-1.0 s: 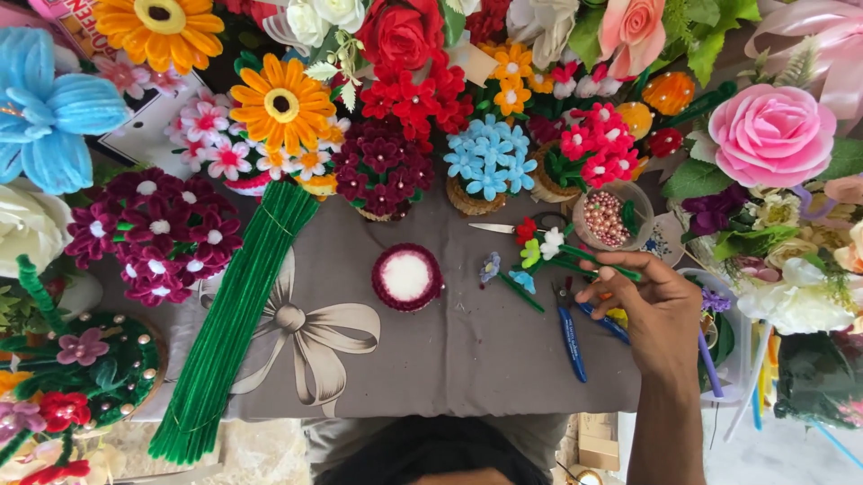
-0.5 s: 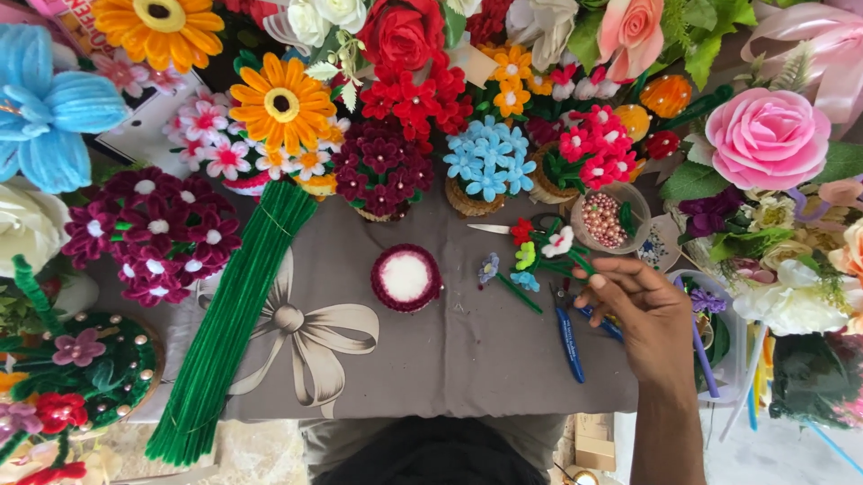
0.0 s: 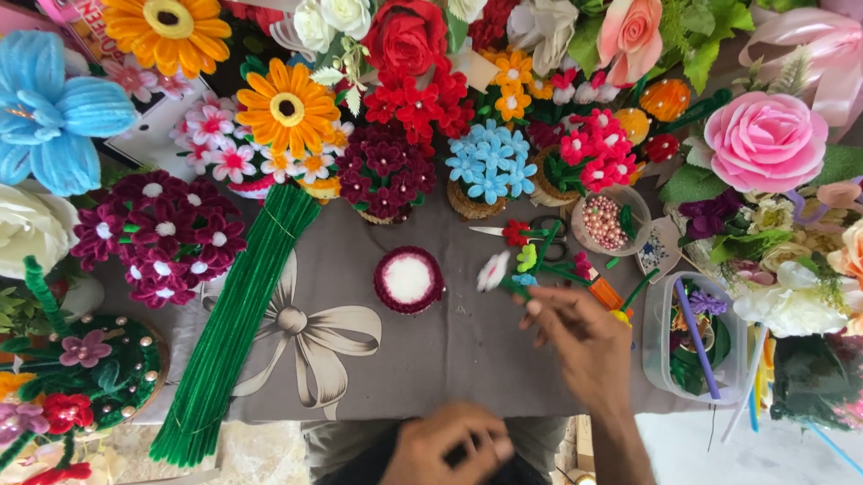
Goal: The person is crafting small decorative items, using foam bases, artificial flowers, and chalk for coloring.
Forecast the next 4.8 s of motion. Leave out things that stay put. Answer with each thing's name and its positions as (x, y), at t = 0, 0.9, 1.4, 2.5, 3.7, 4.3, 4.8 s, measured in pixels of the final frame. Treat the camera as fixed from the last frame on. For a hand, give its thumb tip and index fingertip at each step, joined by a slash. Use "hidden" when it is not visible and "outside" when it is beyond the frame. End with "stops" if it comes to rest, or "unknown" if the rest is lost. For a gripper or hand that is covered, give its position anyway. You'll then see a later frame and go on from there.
white pipe-cleaner flower with green stem: (495, 272) (468, 298) (482, 270) (470, 270) stops
lime-green pipe-cleaner flower with green stem: (527, 257) (527, 257) (527, 257) (527, 257) (527, 257) (534, 244) (545, 242)
yellow pipe-cleaner flower with green stem: (620, 318) (620, 318) (620, 318) (617, 317) (540, 283) stops
left hand: (508, 445)/(505, 428) (490, 326)/(486, 325) (503, 338)/(495, 310) (491, 351)/(487, 325) (454, 350)/(450, 330) (370, 381)/(356, 357) (355, 377)/(346, 368)
right hand: (532, 310)/(531, 289) (494, 359)/(490, 347) (513, 331)/(514, 320) (614, 334)/(619, 307) (544, 276)/(549, 266) (544, 267)/(537, 256) (556, 265)/(550, 248)

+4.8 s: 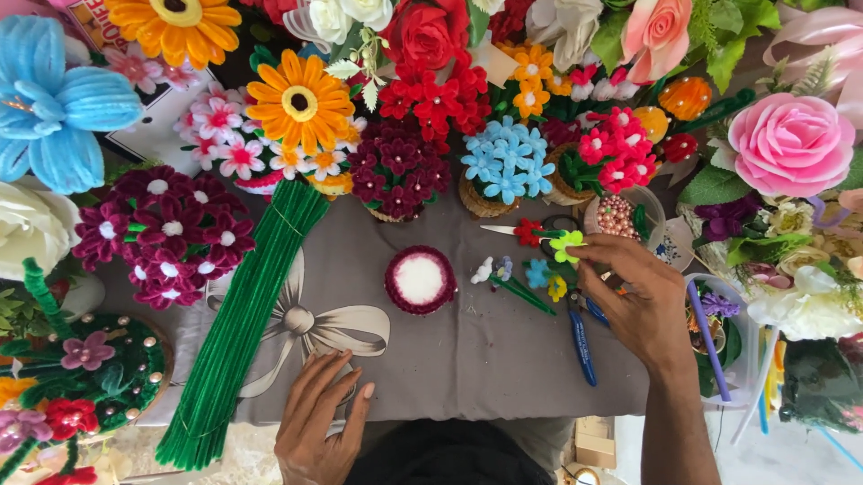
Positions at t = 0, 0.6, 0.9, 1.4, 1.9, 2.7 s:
lime-green pipe-cleaner flower with green stem: (566, 247) (632, 223) (650, 232) (533, 285) (459, 249) (445, 228)
left hand: (370, 383)/(361, 373) (389, 376)/(381, 366) (430, 369)/(423, 349) (516, 334)/(509, 300) (461, 292)/(472, 276) (423, 284)/(417, 235)
right hand: (578, 271)/(572, 253) (641, 244)/(640, 232) (658, 249)/(661, 239) (548, 306)/(546, 292) (469, 318)/(460, 303) (438, 278)/(435, 279)

